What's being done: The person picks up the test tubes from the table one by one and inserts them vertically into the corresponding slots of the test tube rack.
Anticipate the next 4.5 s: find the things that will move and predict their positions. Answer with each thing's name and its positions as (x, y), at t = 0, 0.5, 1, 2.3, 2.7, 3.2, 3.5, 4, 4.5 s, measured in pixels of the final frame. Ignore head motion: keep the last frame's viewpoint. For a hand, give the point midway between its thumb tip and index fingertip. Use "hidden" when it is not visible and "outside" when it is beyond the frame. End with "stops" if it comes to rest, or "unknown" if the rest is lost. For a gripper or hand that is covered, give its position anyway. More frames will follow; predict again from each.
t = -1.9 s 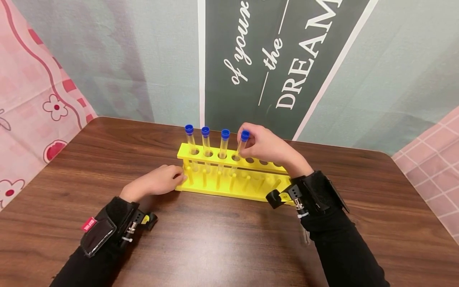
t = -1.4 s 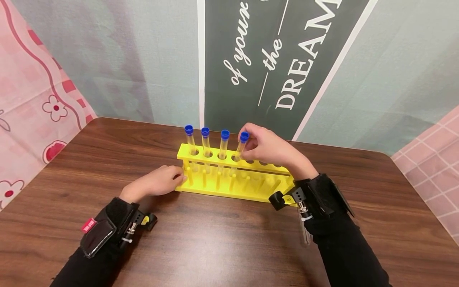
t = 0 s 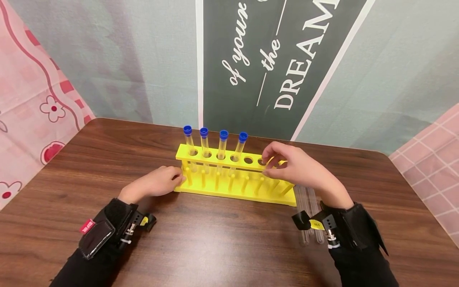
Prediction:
right hand: (270, 169) (283, 175) (299, 175) (319, 178) (319, 183) (318, 190) stops

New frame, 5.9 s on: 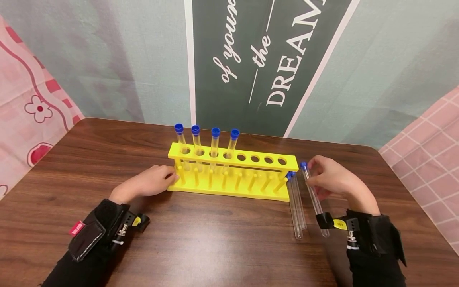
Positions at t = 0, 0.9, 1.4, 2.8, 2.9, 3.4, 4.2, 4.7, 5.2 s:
clear test tube with blue cap: (315, 199) (310, 194) (303, 195) (277, 186) (277, 186) (273, 188) (269, 188) (264, 186) (256, 179)
right hand: (313, 177) (310, 172) (303, 173) (285, 176) (284, 176) (282, 180) (277, 180) (271, 179) (263, 171)

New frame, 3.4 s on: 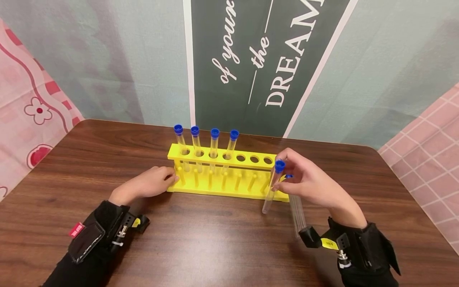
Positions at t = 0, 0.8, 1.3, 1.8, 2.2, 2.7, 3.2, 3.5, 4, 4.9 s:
clear test tube with blue cap: (272, 188) (269, 189) (263, 186) (255, 180) (251, 174) (250, 169) (252, 161) (253, 153) (251, 143) (252, 131)
right hand: (281, 180) (276, 180) (271, 179) (263, 171) (259, 166) (259, 159) (260, 149) (260, 139) (259, 126) (260, 114)

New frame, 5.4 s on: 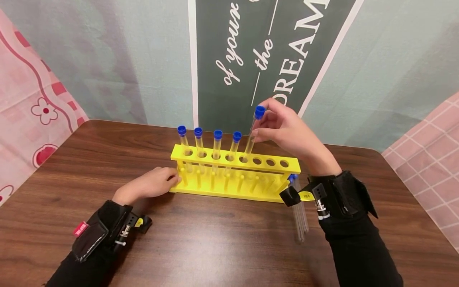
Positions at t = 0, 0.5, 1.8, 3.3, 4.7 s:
clear test tube with blue cap: (251, 140) (248, 149) (246, 155) stops
right hand: (259, 125) (255, 137) (252, 148) (279, 156) (307, 175)

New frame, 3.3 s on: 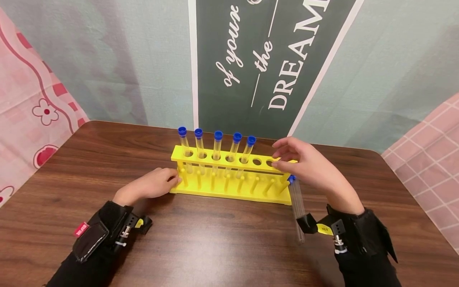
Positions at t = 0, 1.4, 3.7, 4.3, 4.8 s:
right hand: (279, 157) (307, 176) (304, 186) stops

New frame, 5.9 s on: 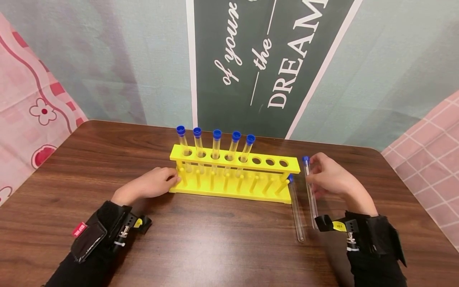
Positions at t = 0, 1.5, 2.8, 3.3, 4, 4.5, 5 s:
clear test tube with blue cap: (311, 194) (292, 185) (270, 192) (264, 194) (263, 191) (266, 181) (268, 174)
right hand: (313, 171) (298, 168) (276, 186) (270, 190) (270, 187) (274, 174) (277, 167)

